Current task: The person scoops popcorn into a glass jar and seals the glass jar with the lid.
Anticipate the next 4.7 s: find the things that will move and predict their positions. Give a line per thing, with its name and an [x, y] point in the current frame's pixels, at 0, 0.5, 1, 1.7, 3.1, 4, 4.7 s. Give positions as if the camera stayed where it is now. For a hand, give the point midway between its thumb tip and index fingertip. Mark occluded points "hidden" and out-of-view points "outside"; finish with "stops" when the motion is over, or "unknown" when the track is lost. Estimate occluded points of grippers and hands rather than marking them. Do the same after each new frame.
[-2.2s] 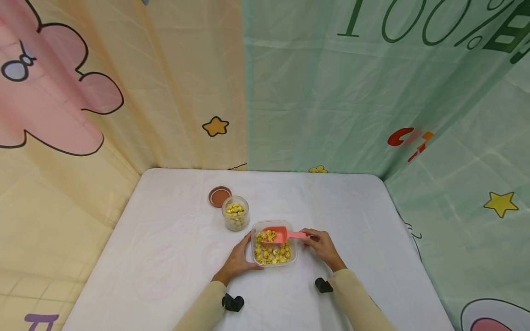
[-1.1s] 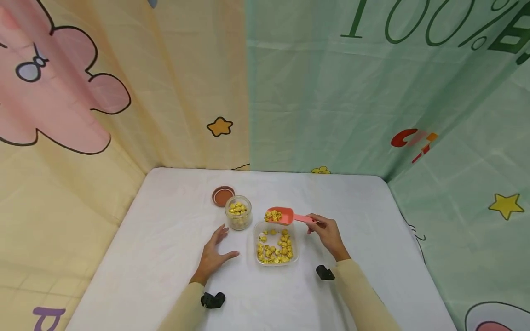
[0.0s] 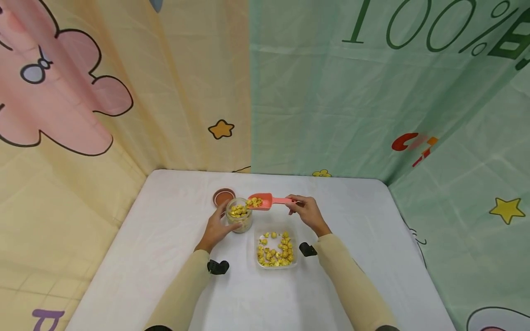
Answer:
pink plastic scoop: [265, 201] [259, 202] [257, 201] [257, 200] [260, 202] [274, 223] [284, 242]
right hand: [284, 202] [275, 201] [272, 201] [269, 197] [275, 201] [293, 224] [304, 244]

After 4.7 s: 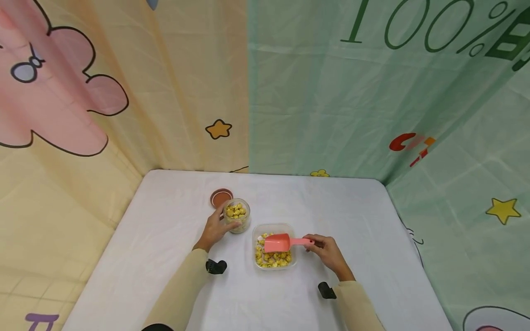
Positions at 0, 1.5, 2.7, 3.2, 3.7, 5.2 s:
right hand: [302, 245] [285, 217] [243, 210] stops

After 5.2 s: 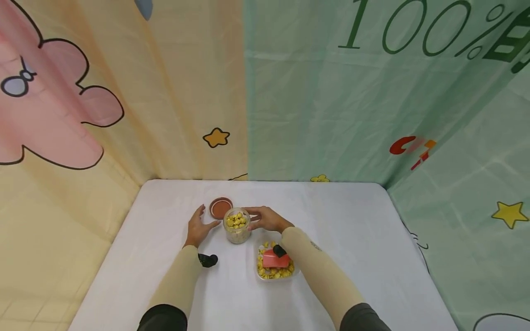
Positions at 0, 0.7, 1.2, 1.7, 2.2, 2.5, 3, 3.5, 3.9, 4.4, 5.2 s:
round brown jar lid: [221, 208] [221, 208] [220, 208] [212, 212] [208, 216] [208, 217] [206, 220] [210, 219] [213, 216] [217, 214] [227, 213]
left hand: [208, 214] [214, 212] [215, 211] [208, 216] [202, 218] [202, 219] [202, 221] [208, 218] [213, 215] [216, 215] [228, 212]

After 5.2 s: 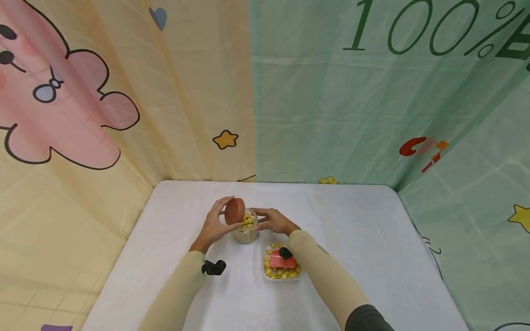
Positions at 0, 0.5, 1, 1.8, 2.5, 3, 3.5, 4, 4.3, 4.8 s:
round brown jar lid: [234, 211] [241, 214] [243, 216] stops
left hand: [235, 211] [243, 215] [245, 216] [246, 218] [245, 218] [245, 219] [238, 220] [235, 227] [237, 231] [240, 233]

